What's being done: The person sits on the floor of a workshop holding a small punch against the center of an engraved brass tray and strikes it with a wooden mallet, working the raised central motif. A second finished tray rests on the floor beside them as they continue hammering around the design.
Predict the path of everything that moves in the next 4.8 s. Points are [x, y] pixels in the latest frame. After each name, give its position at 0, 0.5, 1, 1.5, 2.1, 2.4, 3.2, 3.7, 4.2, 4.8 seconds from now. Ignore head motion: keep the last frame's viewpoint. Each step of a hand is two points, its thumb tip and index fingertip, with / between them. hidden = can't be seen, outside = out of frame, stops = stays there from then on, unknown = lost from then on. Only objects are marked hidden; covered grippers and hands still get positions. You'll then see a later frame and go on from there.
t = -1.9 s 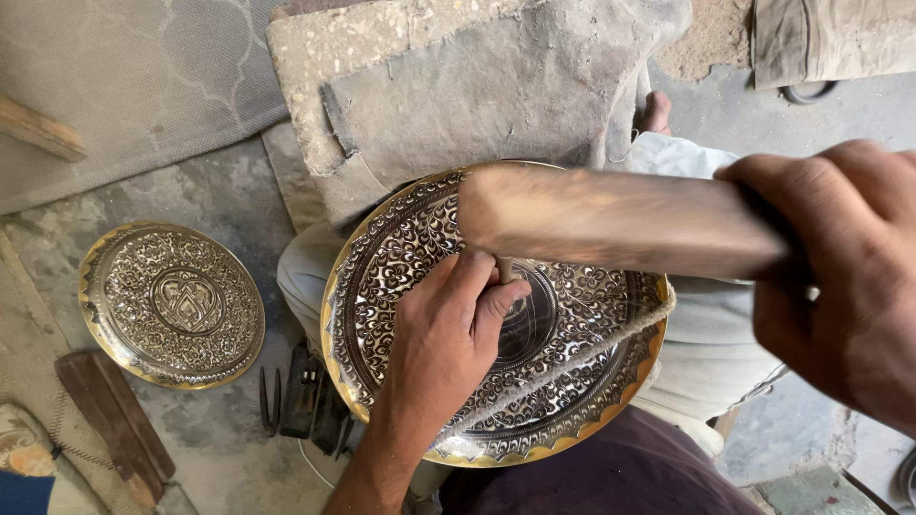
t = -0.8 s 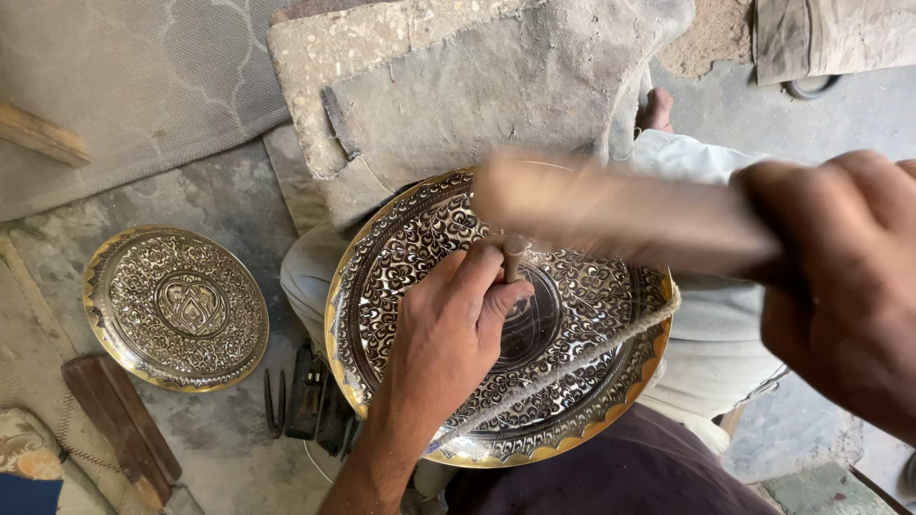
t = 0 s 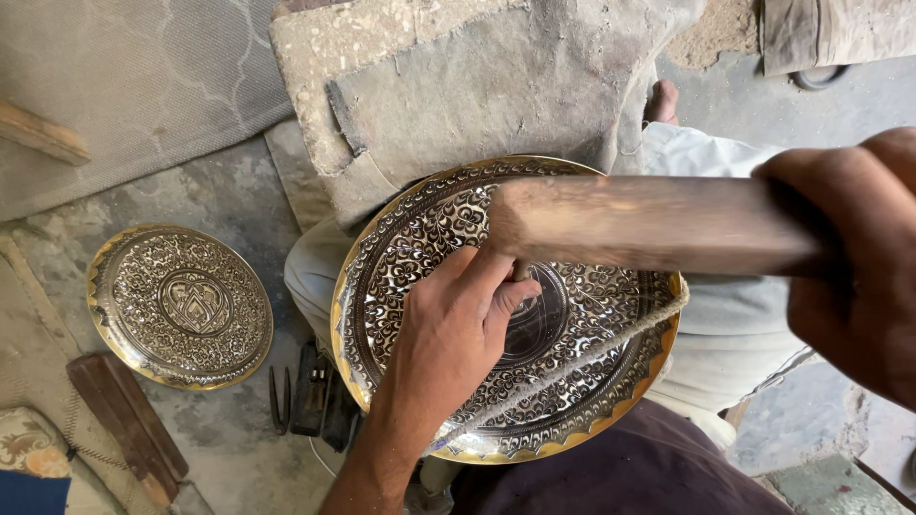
wooden mallet: [673, 225] [672, 222] [655, 193] [660, 204] [653, 211] [668, 181] [678, 184] [662, 212] [692, 173] [712, 151]
small metal punch: [521, 270] [525, 266] [511, 256] [511, 261] [513, 265] [514, 256] [518, 257] [522, 256] [518, 249] [515, 247]
left hand: [541, 285]/[525, 243] [539, 288]/[521, 254] [537, 275]/[509, 255] [538, 276]/[510, 255] [538, 275]/[511, 256] [535, 277]/[512, 255] [536, 280]/[517, 252] [538, 278]/[517, 242] [536, 273]/[514, 244] [542, 270]/[511, 254]
right hand: [795, 249]/[775, 176] [806, 256]/[775, 183] [797, 211]/[755, 133] [786, 211]/[754, 137] [773, 228]/[753, 149] [768, 230]/[765, 148] [769, 239]/[767, 155] [785, 244]/[760, 170] [778, 241]/[785, 163] [802, 212]/[793, 131]

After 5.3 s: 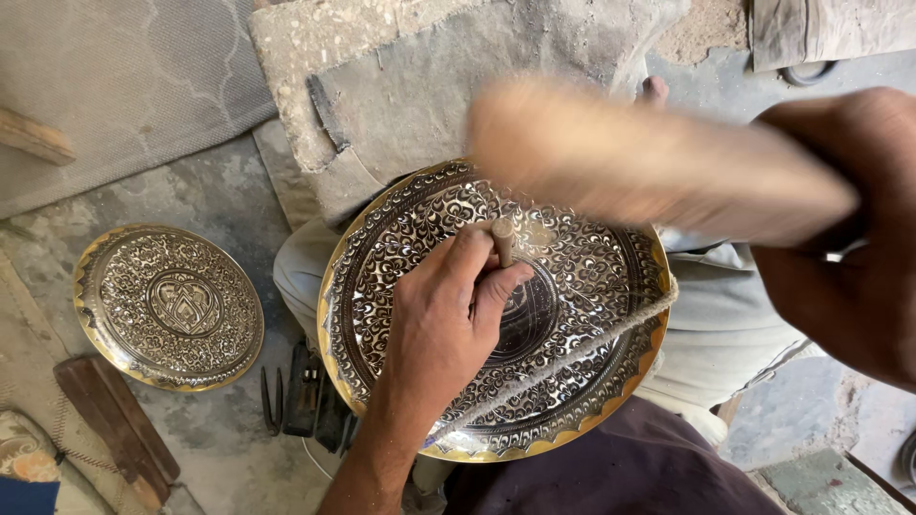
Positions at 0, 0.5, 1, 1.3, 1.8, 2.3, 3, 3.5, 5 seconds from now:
wooden mallet: [676, 167] [646, 190] [655, 149] [640, 196] [635, 200] [648, 156] [623, 143] [630, 195] [636, 173]
right hand: [744, 215]/[750, 130] [776, 207]/[745, 131] [752, 211]/[742, 127] [770, 219]/[747, 148] [763, 211]/[736, 139] [742, 215]/[745, 131] [734, 199]/[723, 114] [767, 228]/[735, 150] [780, 207]/[758, 140]

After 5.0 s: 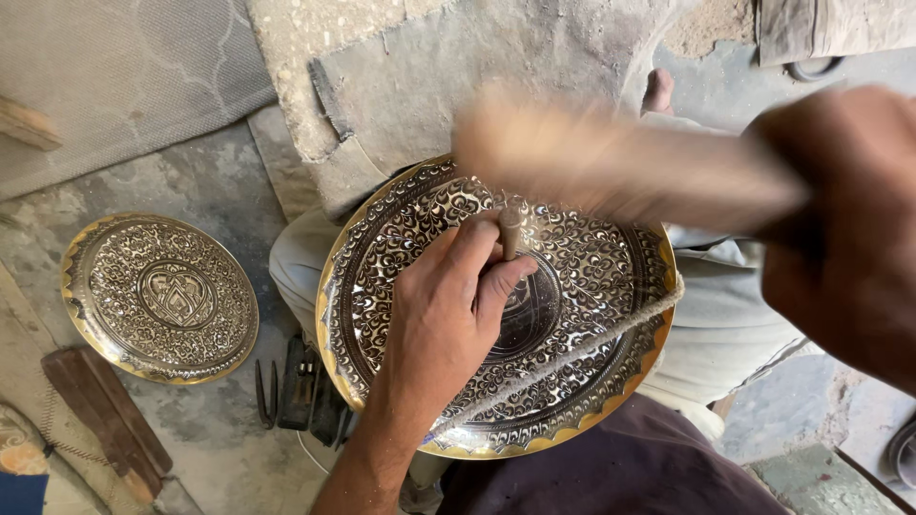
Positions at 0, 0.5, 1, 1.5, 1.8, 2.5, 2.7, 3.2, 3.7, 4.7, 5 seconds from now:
wooden mallet: [644, 169] [651, 188] [680, 131] [649, 191] [646, 186] [831, 266] [845, 268] [839, 254] [851, 251] [842, 225] [760, 222]
small metal punch: [510, 237] [510, 246] [508, 239] [509, 251] [512, 241] [265, 384] [293, 407] [324, 426] [334, 401] [448, 281] [494, 386]
large engraved brass tray: [497, 302] [497, 302] [497, 302] [497, 302] [497, 302] [497, 302] [497, 302] [497, 302] [497, 302] [498, 280] [497, 272]
left hand: [531, 261]/[511, 223] [531, 260]/[512, 221] [526, 261]/[506, 230] [530, 263]/[504, 238] [527, 263]/[505, 232] [303, 379]/[263, 366] [329, 398]/[295, 390] [357, 423]/[324, 411] [367, 401]/[330, 380] [452, 292]/[433, 281] [484, 419]/[476, 390]
right hand: [790, 205]/[770, 136] [770, 205]/[749, 143] [799, 201]/[773, 136] [785, 210]/[768, 135] [782, 223]/[756, 144] [781, 277]/[798, 281] [787, 278]/[795, 269] [782, 266]/[786, 251] [783, 265]/[790, 240] [771, 257]/[780, 243] [715, 281]/[705, 206]

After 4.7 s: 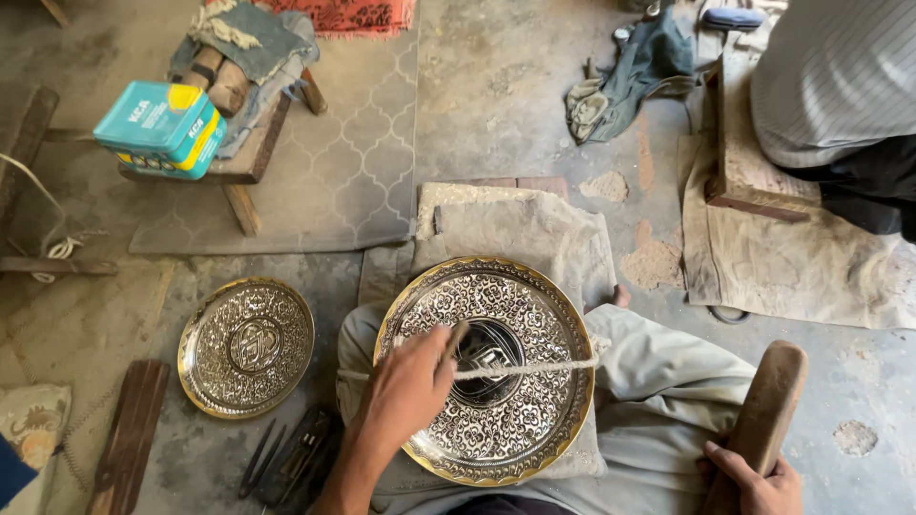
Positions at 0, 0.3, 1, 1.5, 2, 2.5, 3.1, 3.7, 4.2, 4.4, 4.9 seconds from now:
wooden mallet: [759, 426] [668, 379] [695, 387] [660, 388] [646, 357] [637, 297] [504, 315] [471, 326] [496, 322] [543, 319] [670, 361]
small metal punch: [452, 345] [462, 437] [526, 334] [550, 355] [538, 345] [513, 344] hidden hidden hidden [484, 365] [548, 369]
left hand: [452, 352]/[443, 343] [447, 461]/[447, 437] [533, 355]/[533, 324] [531, 362]/[548, 345] [520, 356]/[535, 336] [516, 356]/[515, 332] [493, 372]/[478, 378] [481, 410]/[481, 411] [488, 391]/[477, 397] [502, 366]/[485, 371] [522, 365]/[545, 353]
right hand: [708, 442]/[719, 438] [638, 416]/[635, 365] [654, 418]/[675, 399] [671, 425]/[679, 382] [672, 385]/[672, 344] [660, 343]/[648, 301] [590, 323]/[567, 281] [537, 322]/[507, 274] [561, 327]/[530, 279] [628, 325]/[583, 280] [673, 407]/[674, 370]

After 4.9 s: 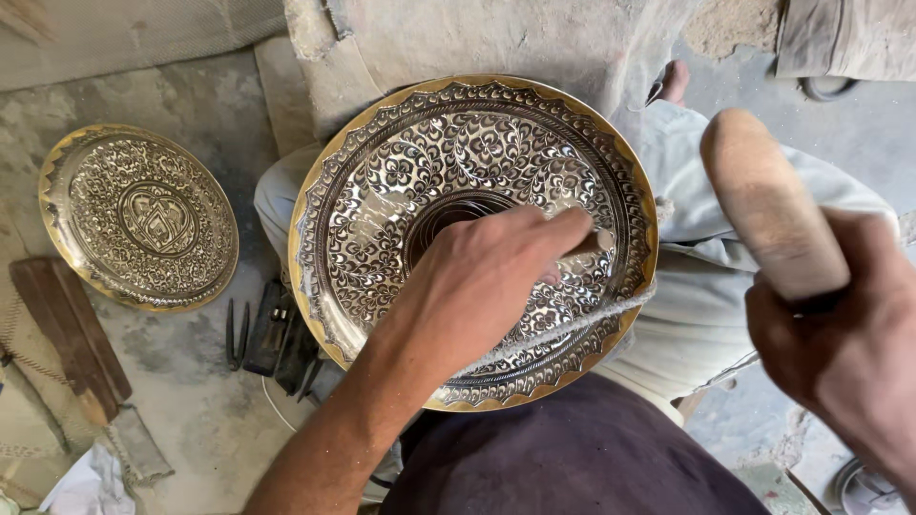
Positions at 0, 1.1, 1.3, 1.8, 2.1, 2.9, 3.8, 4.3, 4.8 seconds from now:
wooden mallet: [777, 215] [755, 180] [703, 171] [646, 182] [692, 177] [767, 89] [796, 71] [815, 69] [796, 99]
small metal punch: [584, 246] [552, 220] [524, 218] [500, 229] [508, 221] stops
left hand: [543, 244]/[578, 221] [541, 248]/[544, 206] [535, 246]/[524, 207] [521, 246]/[502, 204] [527, 244]/[508, 206] [524, 245]/[508, 196] [525, 247]/[510, 209] [526, 247]/[518, 207] [530, 250]/[516, 214]
right hand: [764, 280]/[784, 231] [799, 220]/[785, 158] [807, 211]/[776, 148] [810, 191]/[766, 111] [810, 204]/[785, 135] [831, 187]/[778, 105] [822, 178]/[792, 106] [838, 196]/[799, 118] [835, 207]/[800, 132]

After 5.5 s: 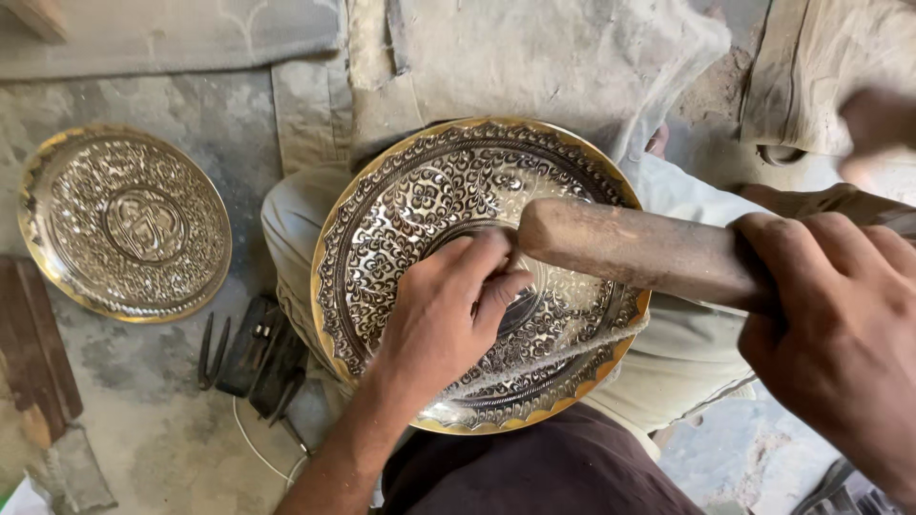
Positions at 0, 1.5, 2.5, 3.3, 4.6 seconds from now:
wooden mallet: [666, 255] [703, 349] [667, 237] [725, 272] [695, 215]
small metal punch: [511, 259] [613, 296] [537, 248] [485, 216] [532, 238]
left hand: [531, 269]/[515, 243] [578, 273]/[596, 276] [546, 268]/[543, 237] [514, 242]/[499, 220] [541, 269]/[541, 223]
right hand: [768, 290]/[754, 218] [692, 367]/[729, 345] [766, 275]/[758, 217] [746, 294]/[737, 227] [722, 262]/[735, 198]

